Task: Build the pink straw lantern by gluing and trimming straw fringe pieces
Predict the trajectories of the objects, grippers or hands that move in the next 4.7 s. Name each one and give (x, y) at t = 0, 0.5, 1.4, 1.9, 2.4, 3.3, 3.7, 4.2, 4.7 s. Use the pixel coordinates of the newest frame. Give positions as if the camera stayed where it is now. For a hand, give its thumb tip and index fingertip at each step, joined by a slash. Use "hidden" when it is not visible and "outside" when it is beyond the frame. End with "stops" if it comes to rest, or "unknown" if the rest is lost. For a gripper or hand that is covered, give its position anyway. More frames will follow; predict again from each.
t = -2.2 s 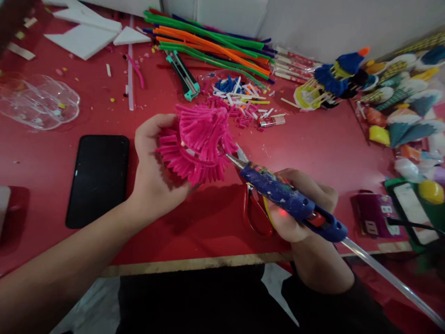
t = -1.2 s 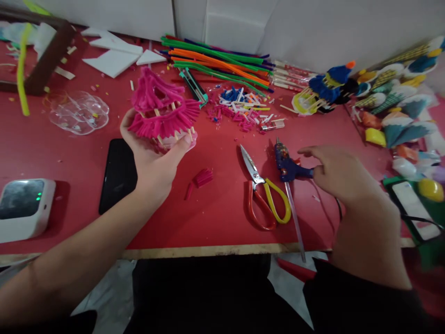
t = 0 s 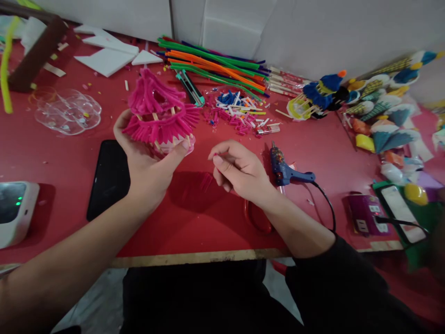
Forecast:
pink fringed straw lantern: (161, 113) (181, 125) (205, 148) (207, 154) (207, 153) (207, 151) (207, 153) (204, 149) (204, 150)
short pink fringe piece: hidden (214, 174) (229, 156) (231, 153) (230, 153) (235, 149) (230, 151) hidden hidden
left hand: (192, 158)/(136, 115) (202, 174)/(150, 117) (215, 209)/(181, 132) (215, 214)/(186, 135) (215, 211)/(186, 135) (213, 208)/(182, 134) (215, 210)/(183, 136) (214, 215)/(179, 133) (212, 214)/(178, 133)
right hand: (211, 159)/(210, 163) (233, 186)/(230, 190) (238, 155)/(228, 151) (234, 158)/(235, 157) (234, 156)/(236, 156) (241, 154)/(236, 153) (237, 155)/(228, 154) (210, 185)/(227, 160) (218, 174)/(222, 173)

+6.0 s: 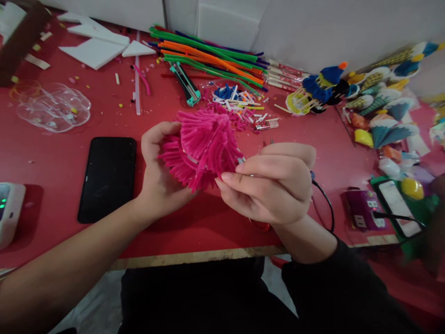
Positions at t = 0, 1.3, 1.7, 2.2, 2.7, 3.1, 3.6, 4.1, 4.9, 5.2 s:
pink fringed straw lantern: (201, 149) (200, 147) (199, 145) (164, 112) (167, 116) (174, 122) (181, 128) (187, 134) (199, 147) (200, 147)
short pink fringe piece: hidden hidden hidden hidden (206, 170) (217, 164) (242, 150) (237, 146) (231, 150) (228, 153)
left hand: (208, 206)/(171, 131) (207, 209)/(171, 132) (208, 207)/(168, 129) (197, 169)/(131, 113) (198, 167)/(136, 112) (196, 162)/(148, 114) (204, 181)/(149, 115) (204, 188)/(159, 118) (210, 205)/(171, 128) (212, 205)/(174, 125)
right hand: (219, 177)/(223, 188) (215, 172)/(222, 187) (214, 175)/(220, 183) (204, 180)/(197, 183) (208, 171)/(198, 170) (211, 185)/(198, 188) (242, 158)/(235, 148) (236, 168)/(233, 158) (233, 160)/(235, 162) (230, 163)/(229, 166)

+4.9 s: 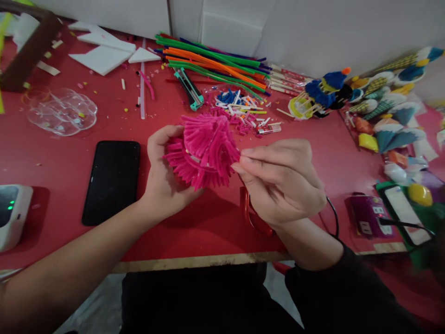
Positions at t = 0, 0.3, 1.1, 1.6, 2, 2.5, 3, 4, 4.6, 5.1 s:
short pink fringe piece: (234, 156) (232, 158) (224, 163) (223, 165) (222, 164) (223, 166) hidden hidden hidden hidden
left hand: (212, 209)/(176, 133) (215, 209)/(179, 131) (213, 212)/(176, 130) (213, 216)/(178, 133) (211, 217)/(178, 130) (211, 220)/(180, 134) (212, 209)/(178, 133) (210, 214)/(178, 134) stops
right hand: (237, 165)/(239, 168) (234, 168)/(232, 171) (222, 174)/(222, 168) (218, 179)/(224, 171) (219, 176)/(225, 168) (217, 178)/(226, 171) (223, 176)/(222, 175) (222, 175)/(220, 176) (217, 181)/(230, 179) (219, 187)/(232, 183)

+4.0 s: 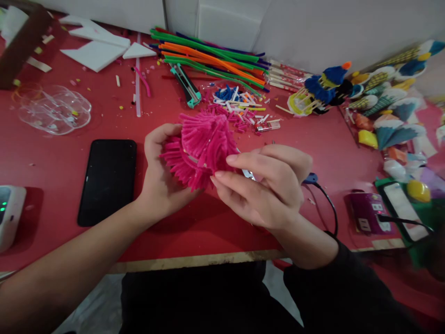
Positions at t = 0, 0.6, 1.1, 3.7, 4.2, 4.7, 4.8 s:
pink fringed straw lantern: (200, 151) (201, 151) (200, 152) (192, 144) stops
blue hot glue gun: (310, 178) (310, 178) (310, 178) hidden (273, 192) stops
left hand: (208, 213)/(173, 132) (209, 213)/(173, 132) (211, 214)/(175, 135) (210, 200)/(164, 128) (213, 193)/(169, 129) (210, 198)/(162, 129) (210, 198)/(163, 129)
right hand: (218, 174)/(216, 175) (213, 180)/(226, 178) (216, 186)/(229, 182) unknown

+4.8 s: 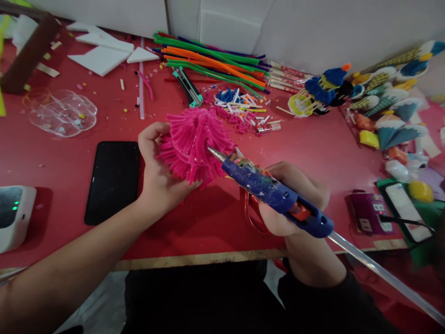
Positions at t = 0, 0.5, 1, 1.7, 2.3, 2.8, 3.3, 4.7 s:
pink fringed straw lantern: (194, 146) (193, 143) (172, 125) (158, 120) (163, 125) (189, 146) (195, 147) (196, 149)
blue hot glue gun: (273, 191) (274, 192) (272, 186) (300, 172) stops
short pink fringe piece: hidden hidden (203, 183) (203, 183) (206, 176) (210, 165) (216, 159) hidden
left hand: (212, 198)/(167, 132) (214, 190)/(170, 132) (200, 170)/(138, 121) (191, 154)/(130, 121) (189, 154)/(131, 122) (211, 185)/(160, 135) (215, 188)/(167, 140) (217, 198)/(168, 140)
right hand: (263, 196)/(264, 195) (264, 197)/(268, 198) (267, 197)/(258, 179) (308, 159)/(293, 152) (196, 178)/(191, 181) (229, 173)/(216, 173) (226, 169)/(217, 170) (219, 182)/(215, 186)

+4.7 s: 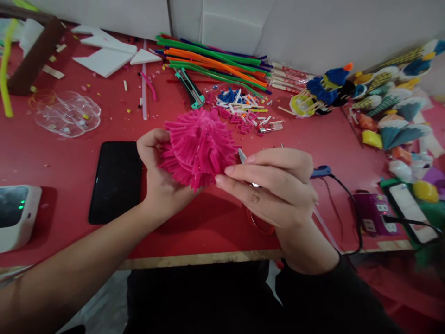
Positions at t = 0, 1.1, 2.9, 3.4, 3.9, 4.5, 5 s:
pink fringed straw lantern: (199, 148) (199, 150) (215, 169) (204, 160) (174, 149) (172, 134) (204, 159)
scissors with red and yellow handles: (256, 187) (256, 187) (256, 187) (256, 187) (256, 187) (287, 160) hidden
left hand: (219, 198)/(171, 140) (221, 200)/(174, 143) (222, 209)/(199, 156) (214, 206)/(178, 127) (171, 153)/(179, 136) (183, 172)/(148, 122) (176, 228)/(162, 148)
right hand: (222, 181)/(218, 185) (220, 180)/(214, 184) (244, 176)/(229, 167) (275, 139)/(267, 126) (266, 217)/(261, 194) (255, 199)/(265, 195) (226, 171)/(236, 173)

